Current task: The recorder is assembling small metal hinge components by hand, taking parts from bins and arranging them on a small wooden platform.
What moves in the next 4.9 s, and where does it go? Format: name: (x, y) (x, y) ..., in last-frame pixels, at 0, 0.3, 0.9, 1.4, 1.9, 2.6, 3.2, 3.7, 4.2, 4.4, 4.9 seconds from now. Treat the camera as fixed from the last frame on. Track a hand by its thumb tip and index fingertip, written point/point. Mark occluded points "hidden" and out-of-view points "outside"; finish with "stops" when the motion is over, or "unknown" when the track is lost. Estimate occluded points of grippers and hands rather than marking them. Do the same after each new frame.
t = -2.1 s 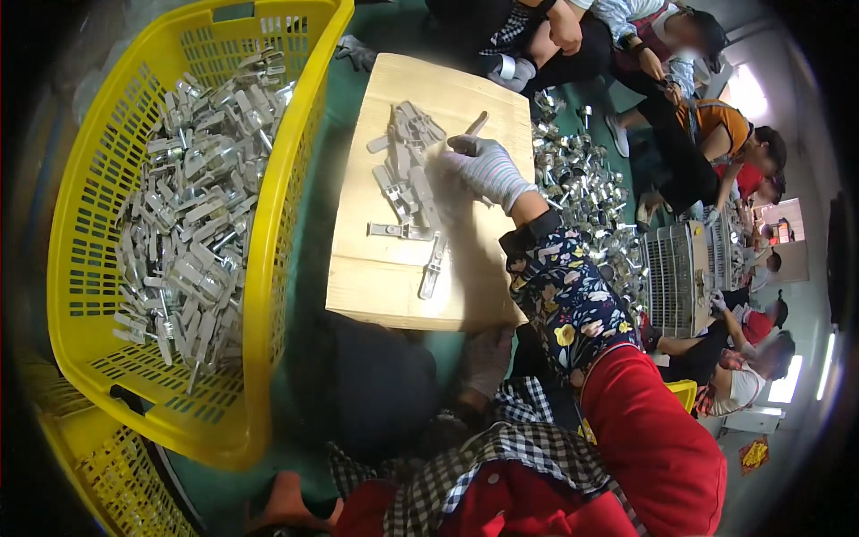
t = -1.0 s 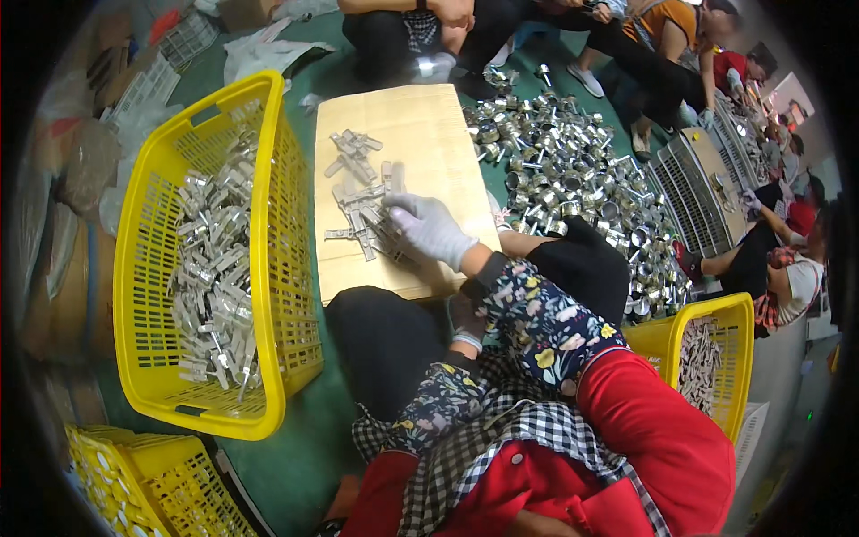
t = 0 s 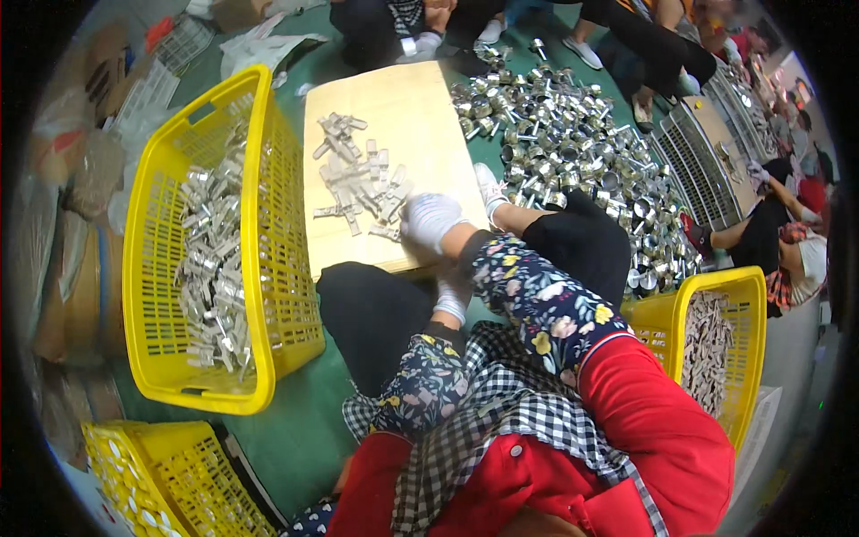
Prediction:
flat metal hinge piece: (416, 223) (427, 215) (451, 198) (470, 208) (448, 213) (448, 223) (450, 223) (452, 222) stops
flat metal hinge piece: (385, 232) (385, 232) (385, 232) (385, 232) (385, 232) (385, 232) (385, 232) (379, 231) (372, 229) (449, 194) (443, 206)
right hand: (405, 222)/(411, 218) (385, 236)/(394, 231) (466, 190)/(459, 176) (487, 203)/(484, 203) (465, 204)/(465, 207) (465, 211)/(465, 212) (468, 213)/(482, 214) (422, 224)/(422, 198) (399, 232)/(398, 221) (460, 188)/(464, 184) (460, 199)/(459, 196)

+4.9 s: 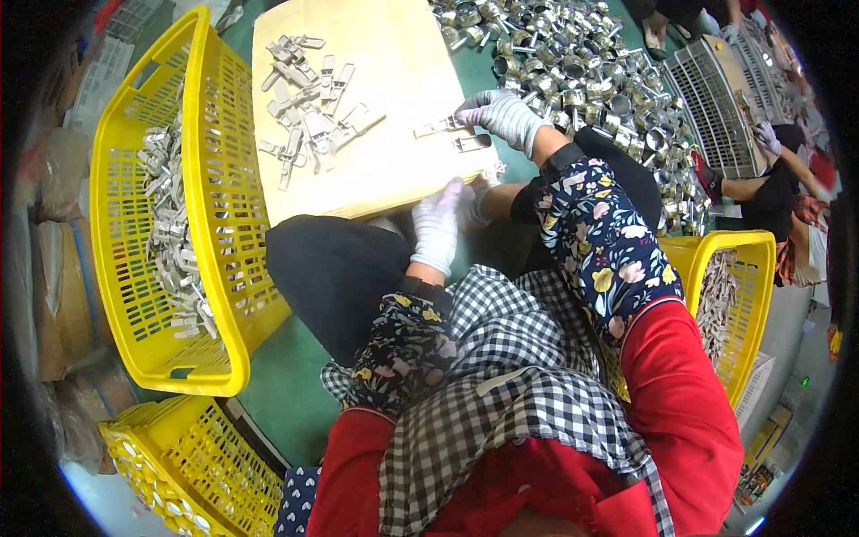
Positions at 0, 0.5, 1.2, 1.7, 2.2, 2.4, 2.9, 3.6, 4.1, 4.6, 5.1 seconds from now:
flat metal hinge piece: (360, 128) (360, 128) (360, 128) (394, 79) (439, 103) (437, 103) (437, 104) (435, 104) (435, 105) (442, 102) (442, 102)
flat metal hinge piece: hidden hidden hidden (344, 124) (344, 124) (344, 124) (344, 124) (344, 124) (344, 124) (362, 112) (381, 99)
left hand: (456, 183)/(467, 189) (454, 183)/(467, 189) (465, 182)/(465, 183) (469, 183)/(479, 193) (458, 186)/(468, 193) (458, 185)/(469, 194) (459, 183)/(470, 193) (458, 185)/(468, 193) (460, 184)/(469, 192) (431, 192)/(451, 185) (462, 183)/(472, 189)
right hand: (460, 119)/(459, 116) (457, 116)/(463, 115) (412, 107)/(412, 90) (423, 80)/(420, 68) (457, 96)/(462, 93) (455, 96)/(459, 95) (455, 95)/(457, 94) (453, 93)/(455, 94) (454, 95)/(460, 93) (362, 124)/(361, 114) (392, 100)/(392, 89)

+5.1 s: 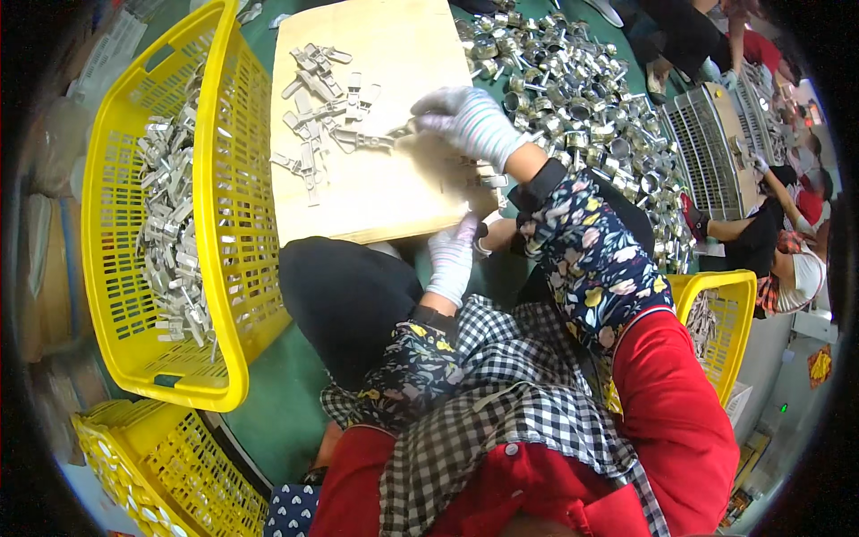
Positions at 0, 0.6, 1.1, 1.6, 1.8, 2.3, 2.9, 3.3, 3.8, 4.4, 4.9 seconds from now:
flat metal hinge piece: (409, 128) (452, 114) (449, 116) (448, 119) (450, 117) (461, 120) stops
flat metal hinge piece: hidden hidden hidden hidden hidden hidden (430, 85) (443, 99) (446, 98) (444, 100) (461, 99)
left hand: (471, 216)/(479, 223) (471, 219)/(478, 227) (472, 219)/(478, 228) (469, 221)/(475, 227) (469, 219)/(479, 230) (458, 225)/(461, 214) (475, 220)/(481, 225) stops
right hand: (418, 129)/(417, 118) (470, 104)/(470, 102) (468, 109)/(468, 109) (467, 111)/(466, 109) (467, 110)/(470, 108) (370, 161)/(359, 149) (454, 91)/(450, 83) (459, 89)/(459, 89) (459, 91)/(462, 91) (461, 92)/(475, 88) (385, 97)/(374, 94)

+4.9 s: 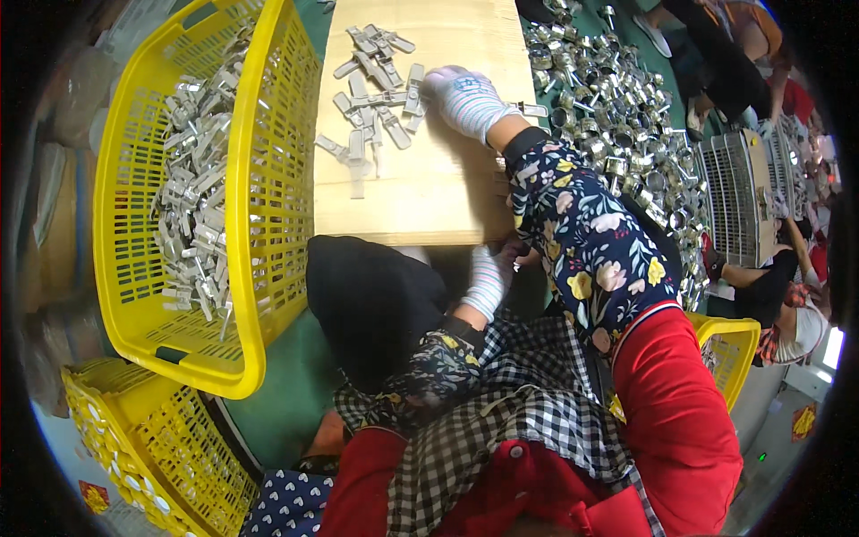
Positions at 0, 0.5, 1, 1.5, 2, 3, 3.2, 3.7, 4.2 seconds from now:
flat metal hinge piece: (420, 110) (421, 143) (504, 81) (504, 85) (506, 85) (547, 98) stops
left hand: (507, 239)/(516, 242) (507, 239)/(511, 247) (509, 240)/(513, 248) (509, 240)/(513, 248) (510, 240)/(515, 248) (496, 244)/(501, 258) (491, 243)/(494, 257) stops
right hand: (441, 94)/(429, 89) (449, 133)/(450, 123) (518, 81)/(518, 78) (513, 83)/(510, 82) (512, 85)/(512, 83) (554, 175)/(560, 178) (558, 184)/(567, 179) (582, 262)/(585, 275) (589, 209)/(584, 206)

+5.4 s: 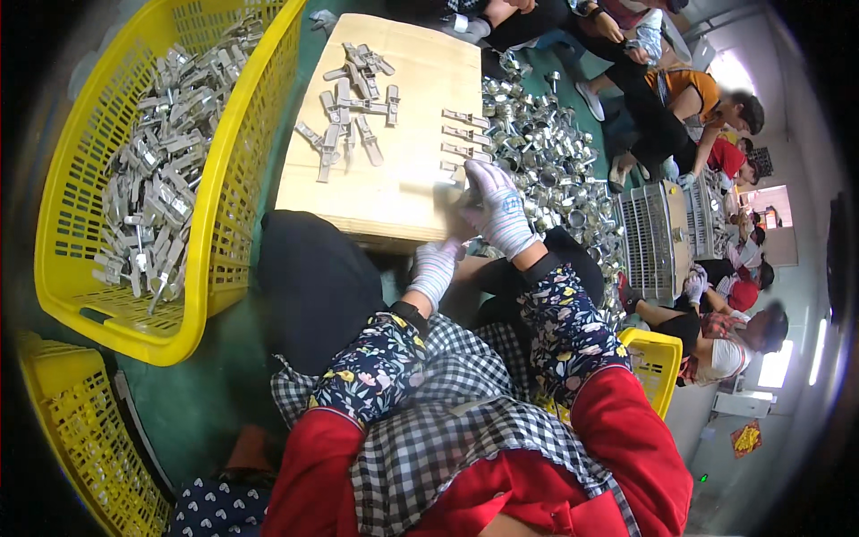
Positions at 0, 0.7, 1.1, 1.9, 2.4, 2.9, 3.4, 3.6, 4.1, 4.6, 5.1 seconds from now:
shiny metal cup with stem: (466, 204) (468, 200) (470, 198) (454, 180) (459, 164) (464, 152) (458, 157) (460, 151) (457, 134) (454, 118) (450, 103)
left hand: (455, 242)/(457, 252) (457, 224)/(459, 229) (489, 155)/(481, 167) (459, 195)/(438, 174) (466, 163)/(438, 172) (459, 129)/(439, 146) (444, 110)/(429, 146) (439, 104)/(416, 137) (453, 119)/(434, 123) (459, 100)/(436, 121) (452, 86)/(435, 103)
right hand: (462, 206)/(471, 166) (465, 219)/(457, 167) (455, 211)/(458, 171) (459, 174)/(456, 164) (468, 185)/(471, 150) (470, 155)/(472, 132) (453, 161)/(469, 129) (460, 162)/(469, 126) (464, 151)/(471, 128) (454, 140)/(471, 97) (457, 115)/(467, 100)

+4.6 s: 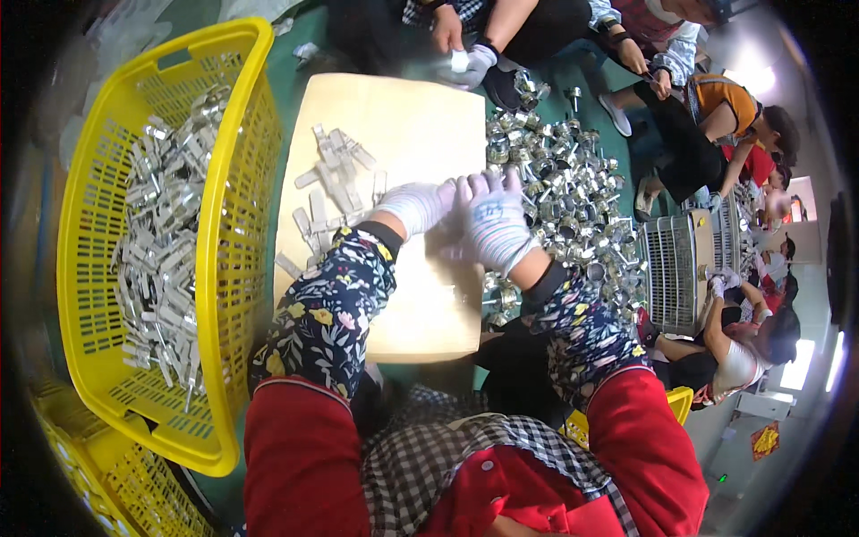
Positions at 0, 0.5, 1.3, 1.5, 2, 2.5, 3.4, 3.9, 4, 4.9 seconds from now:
shiny metal cup with stem: (450, 207) (445, 185) hidden hidden hidden hidden hidden hidden hidden hidden
left hand: (455, 184)/(433, 201) (448, 158)/(432, 174) (448, 101)/(436, 124) (444, 109)/(429, 131) (441, 289)/(430, 286) (441, 271)/(434, 257) (458, 195)/(444, 194) (461, 148)/(443, 160) (451, 150)/(435, 155) (454, 119)/(440, 139)
right hand: (451, 237)/(470, 179) (453, 204)/(466, 177) (460, 147)/(462, 113) (454, 160)/(452, 122) (457, 330)/(452, 292) (456, 293)/(460, 266) (474, 225)/(485, 210) (468, 197)/(472, 173) (465, 193)/(470, 177) (468, 155)/(477, 136)

